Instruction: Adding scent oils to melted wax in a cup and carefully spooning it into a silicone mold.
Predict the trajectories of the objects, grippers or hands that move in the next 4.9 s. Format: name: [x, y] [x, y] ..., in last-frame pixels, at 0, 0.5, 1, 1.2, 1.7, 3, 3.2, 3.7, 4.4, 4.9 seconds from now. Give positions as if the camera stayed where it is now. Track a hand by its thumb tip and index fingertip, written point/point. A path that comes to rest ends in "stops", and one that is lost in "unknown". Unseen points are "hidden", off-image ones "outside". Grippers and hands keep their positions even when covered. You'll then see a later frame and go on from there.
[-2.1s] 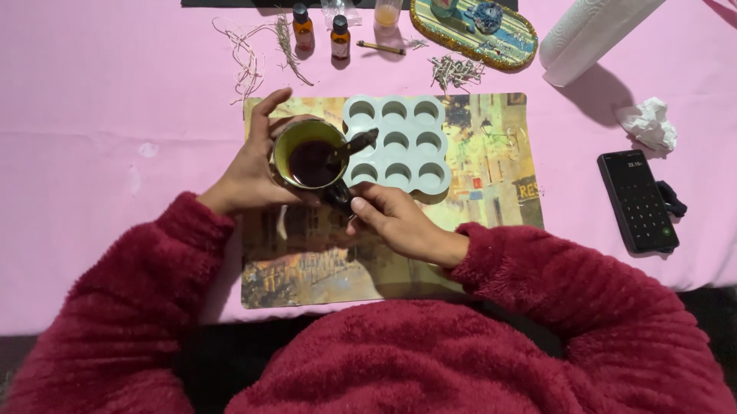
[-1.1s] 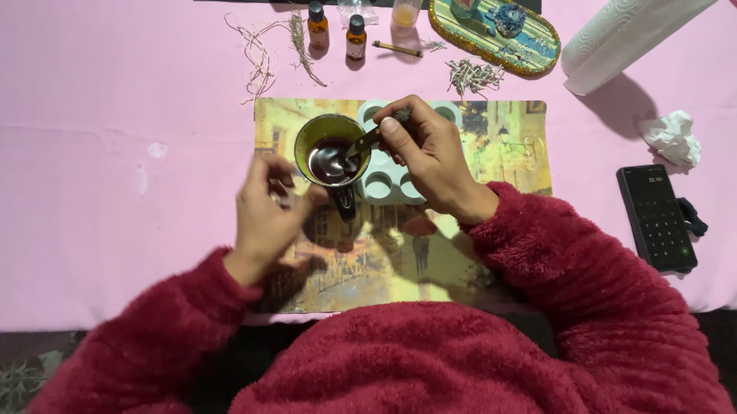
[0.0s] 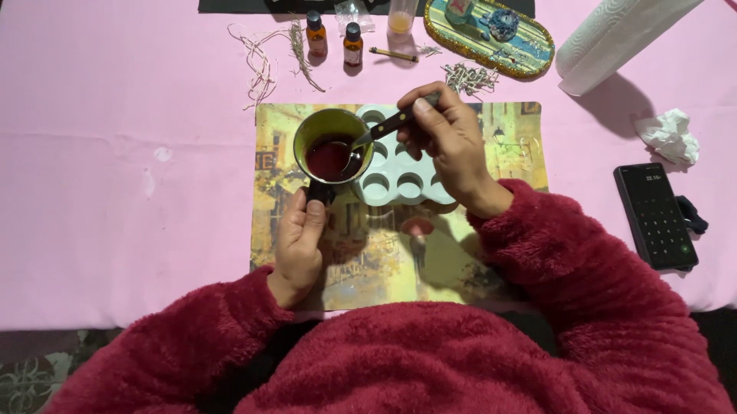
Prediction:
black mug with green interior: [333, 147] [354, 122] [362, 130] [360, 133] [359, 140] [353, 138] [343, 133] [333, 128] stops
metal spoon with black handle: [373, 133] [400, 113] [420, 111] [426, 111] [441, 105] [472, 101] [493, 99] [499, 108] stops
left hand: [323, 198]/[337, 178] [323, 169]/[330, 177] [326, 176]/[336, 184] [322, 177]/[333, 188] [320, 180]/[332, 188] [314, 176]/[326, 188] [304, 173]/[316, 185] [296, 170]/[308, 188] [300, 166]/[308, 188] [301, 167]/[308, 188]
right hand: [420, 100]/[403, 101] [441, 81]/[437, 84] [482, 78]/[470, 84] [490, 81]/[479, 84] [507, 72]/[495, 77] [545, 73]/[533, 76] [564, 76]/[552, 79] [557, 93]/[549, 95] [558, 89]/[550, 94] [554, 87]/[548, 93]

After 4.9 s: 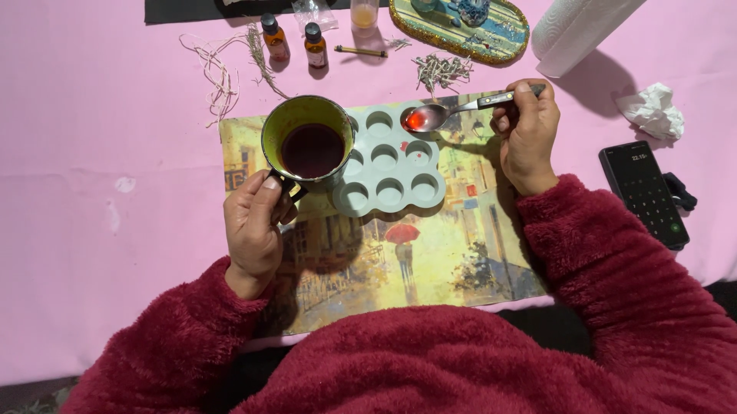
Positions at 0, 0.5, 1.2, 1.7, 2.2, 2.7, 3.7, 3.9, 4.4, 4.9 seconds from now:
black mug with green interior: [307, 139] [307, 140] [319, 145] [341, 154] [344, 155] [342, 155] [332, 153] stops
metal spoon with black handle: [474, 105] [470, 106] [483, 97] [403, 125] [397, 134] [409, 127] [473, 103] stops
left hand: [276, 179]/[285, 200] [273, 184]/[288, 195] [282, 187]/[291, 201] [301, 193]/[314, 198] [306, 182]/[311, 210] [305, 183]/[310, 210] [294, 191]/[302, 207] stops
right hand: [522, 83]/[517, 88] [511, 92]/[506, 92] [553, 75]/[535, 78] [457, 94]/[450, 96] [449, 94]/[435, 98] [468, 86]/[454, 92] [536, 78]/[525, 80] [542, 81]/[530, 83] [532, 85]/[523, 90] [526, 85]/[521, 86]

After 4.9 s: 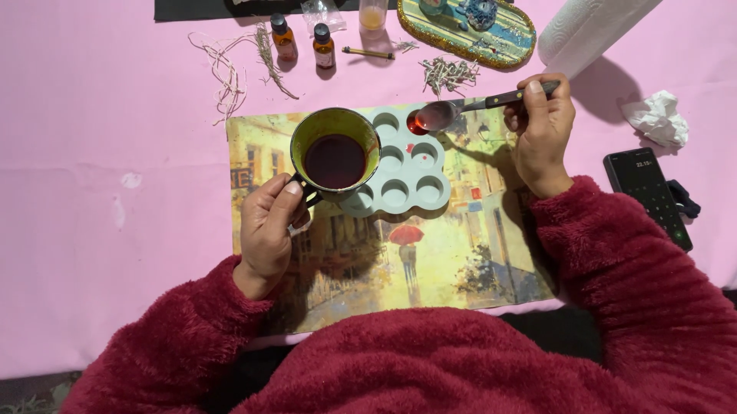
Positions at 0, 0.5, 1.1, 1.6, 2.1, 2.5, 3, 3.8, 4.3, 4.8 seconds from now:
black mug with green interior: [334, 151] [337, 151] [347, 156] stops
metal spoon with black handle: [484, 103] [481, 108] [436, 117] [396, 145] [418, 126] [437, 121] [465, 117] [488, 105] [468, 120] [491, 98]
left hand: [295, 189]/[303, 205] [298, 188]/[303, 206] [305, 192]/[310, 207] [310, 185]/[316, 209] [310, 185]/[314, 211] [309, 186]/[314, 211] [309, 184]/[314, 209] [305, 184]/[310, 211] [305, 184]/[309, 209] [306, 194]/[313, 207]
right hand: [532, 86]/[527, 87] [518, 100]/[517, 96] [502, 87]/[492, 89] [439, 106]/[427, 109] [476, 87]/[461, 91] [499, 81]/[484, 86] [527, 80]/[512, 87] [540, 84]/[532, 90] [484, 117]/[484, 111] [566, 74]/[551, 77]

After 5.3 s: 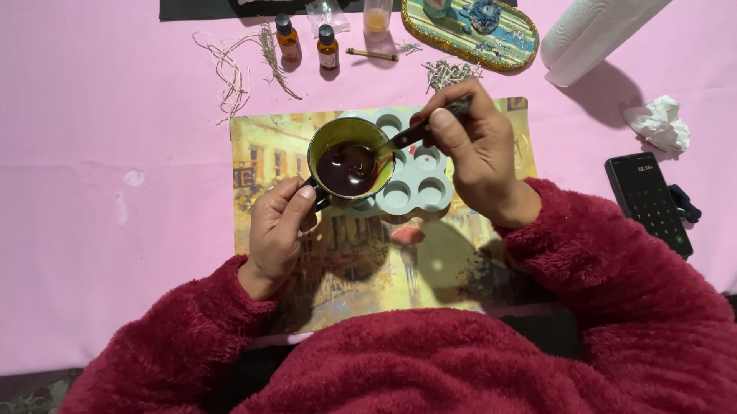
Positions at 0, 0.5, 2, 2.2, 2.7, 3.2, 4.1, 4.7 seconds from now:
metal spoon with black handle: [395, 143] [404, 138] [479, 113] [485, 106] [485, 102] [465, 129] [404, 143] [417, 136]
right hand: [435, 118]/[429, 112] [456, 94]/[442, 100] [539, 86]/[527, 88] [543, 81]/[533, 85] [534, 82]/[528, 85] [487, 131]/[485, 122] [451, 113]/[440, 111] [475, 95]/[460, 100]

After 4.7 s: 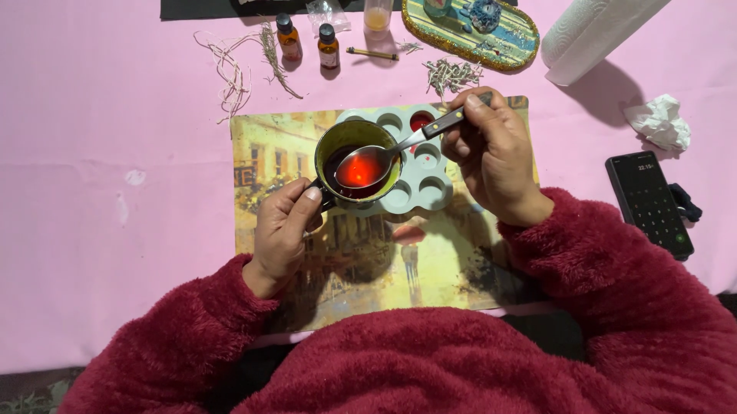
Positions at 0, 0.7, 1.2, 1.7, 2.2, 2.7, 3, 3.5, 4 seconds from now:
metal spoon with black handle: [417, 136] [458, 122] [481, 117] [489, 105] [482, 112] [483, 119] [461, 125] [469, 126] [477, 127]
right hand: [475, 95]/[460, 100] [522, 81]/[504, 87] [544, 83]/[528, 89] [541, 85]/[534, 89] [522, 96]/[515, 97] [542, 90]/[531, 98] [515, 100]/[504, 105] [530, 98]/[518, 102] [540, 97]/[525, 101]

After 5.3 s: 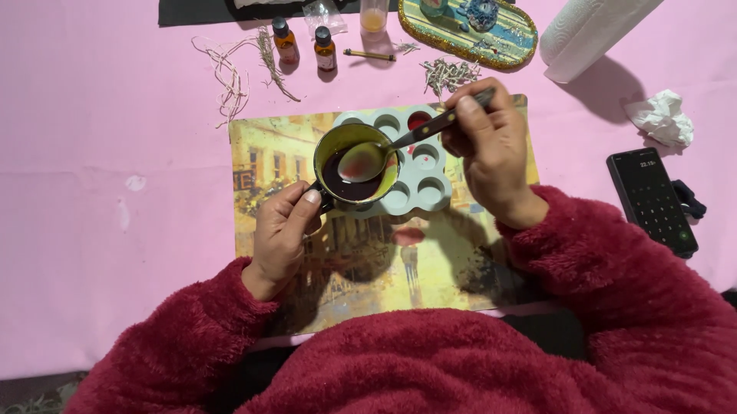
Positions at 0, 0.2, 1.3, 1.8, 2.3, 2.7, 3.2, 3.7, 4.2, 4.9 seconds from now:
metal spoon with black handle: [411, 137] [400, 149] [452, 127] [488, 113] [489, 106] [484, 114] [503, 95] [430, 135] [409, 148] [441, 130]
right hand: [464, 101]/[456, 104] [449, 108]/[436, 110] [513, 88]/[498, 95] [547, 87]/[535, 92] [542, 85]/[535, 91] [524, 102]/[518, 100] [565, 80]/[552, 85] [494, 97]/[480, 99] [457, 110]/[442, 112] [501, 92]/[486, 98]

